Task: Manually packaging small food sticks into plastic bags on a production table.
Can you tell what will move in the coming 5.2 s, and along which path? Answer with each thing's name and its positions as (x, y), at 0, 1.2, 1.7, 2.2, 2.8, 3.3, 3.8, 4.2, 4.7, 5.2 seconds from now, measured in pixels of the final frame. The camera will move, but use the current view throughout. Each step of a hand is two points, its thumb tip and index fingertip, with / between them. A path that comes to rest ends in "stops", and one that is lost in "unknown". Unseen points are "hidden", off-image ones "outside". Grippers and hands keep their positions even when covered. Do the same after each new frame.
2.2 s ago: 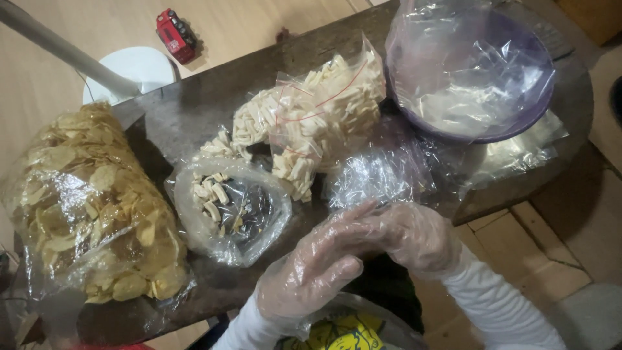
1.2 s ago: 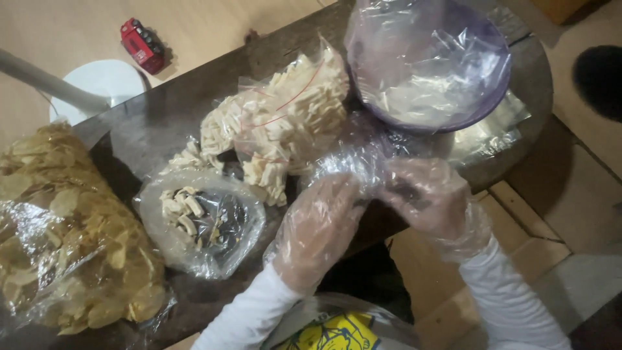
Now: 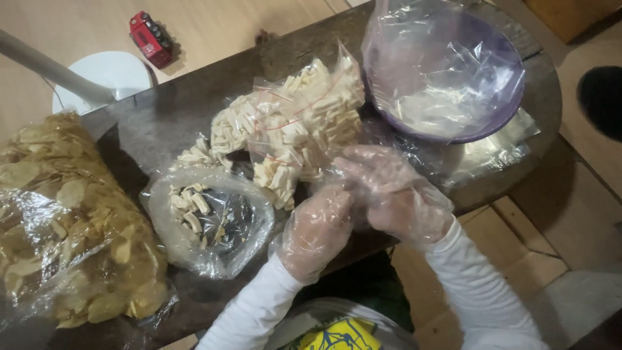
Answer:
small clear zip bag: (345, 190) (331, 194) (323, 215) (255, 236) (262, 278) (309, 269) (298, 266) (290, 264) (265, 238) (219, 254)
small clear zip bag: hidden hidden (322, 195) (248, 242) (257, 197) (285, 194) (326, 186) (330, 185) (314, 206) hidden
left hand: (358, 198)/(354, 195) (334, 227)/(342, 225) (314, 267)/(331, 257) (193, 246)/(204, 236) (205, 287)/(160, 265) (307, 271)/(320, 262) (354, 223)/(364, 206) (352, 262)/(345, 230) (282, 271)/(265, 268) (223, 275)/(229, 272)
right hand: (358, 193)/(341, 151) (350, 182)/(335, 162) (364, 162)/(333, 150) (286, 259)/(274, 223) (299, 192)/(297, 186) (322, 189)/(326, 176) (366, 193)/(371, 184) (340, 194)/(340, 182) (304, 248)/(307, 233) (303, 280)/(284, 283)

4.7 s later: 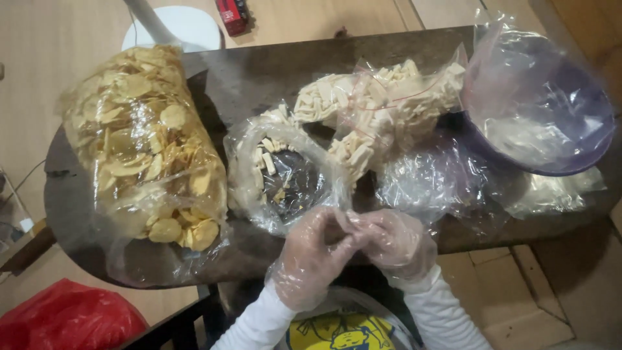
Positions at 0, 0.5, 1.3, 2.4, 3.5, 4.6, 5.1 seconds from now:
small clear zip bag: (344, 206) (320, 203) (297, 190) (309, 188) (303, 191) (287, 225) (286, 213)
left hand: (367, 237)/(351, 230) (312, 225)/(315, 224) (267, 206)/(279, 199) (292, 211)/(290, 207) (278, 220)/(275, 240) (259, 231)/(240, 200) (278, 228)/(237, 207)
right hand: (361, 230)/(368, 217) (385, 250)/(364, 249) (305, 225)/(304, 245) (291, 218)/(298, 197) (314, 215)/(302, 206) (344, 209)/(311, 199) (320, 187)/(320, 175)

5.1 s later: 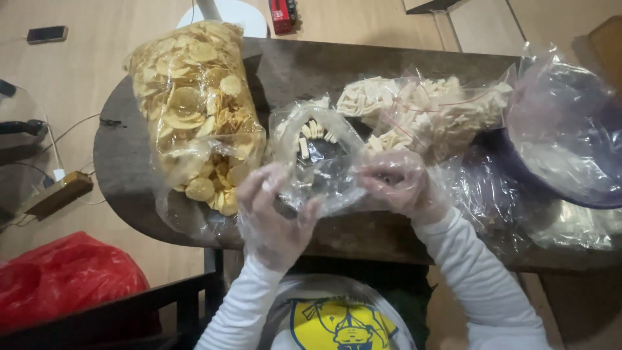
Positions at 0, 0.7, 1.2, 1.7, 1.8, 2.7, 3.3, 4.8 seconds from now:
small clear zip bag: (326, 190) (377, 254) (365, 205) (359, 204) (361, 212) (325, 222) (318, 215) (315, 232)
left hand: (320, 198)/(286, 171) (378, 214)/(381, 195) (345, 180)/(338, 181) (333, 189)/(341, 183) (329, 189)/(342, 177) (340, 213)/(336, 223) (330, 208)/(322, 212) (332, 263)/(320, 200)
right hand: (357, 176)/(359, 165) (373, 189)/(353, 165) (355, 201)/(344, 157) (353, 202)/(345, 169) (352, 207)/(341, 173) (346, 231)/(333, 214) (331, 235)/(321, 221) (324, 238)/(316, 221)

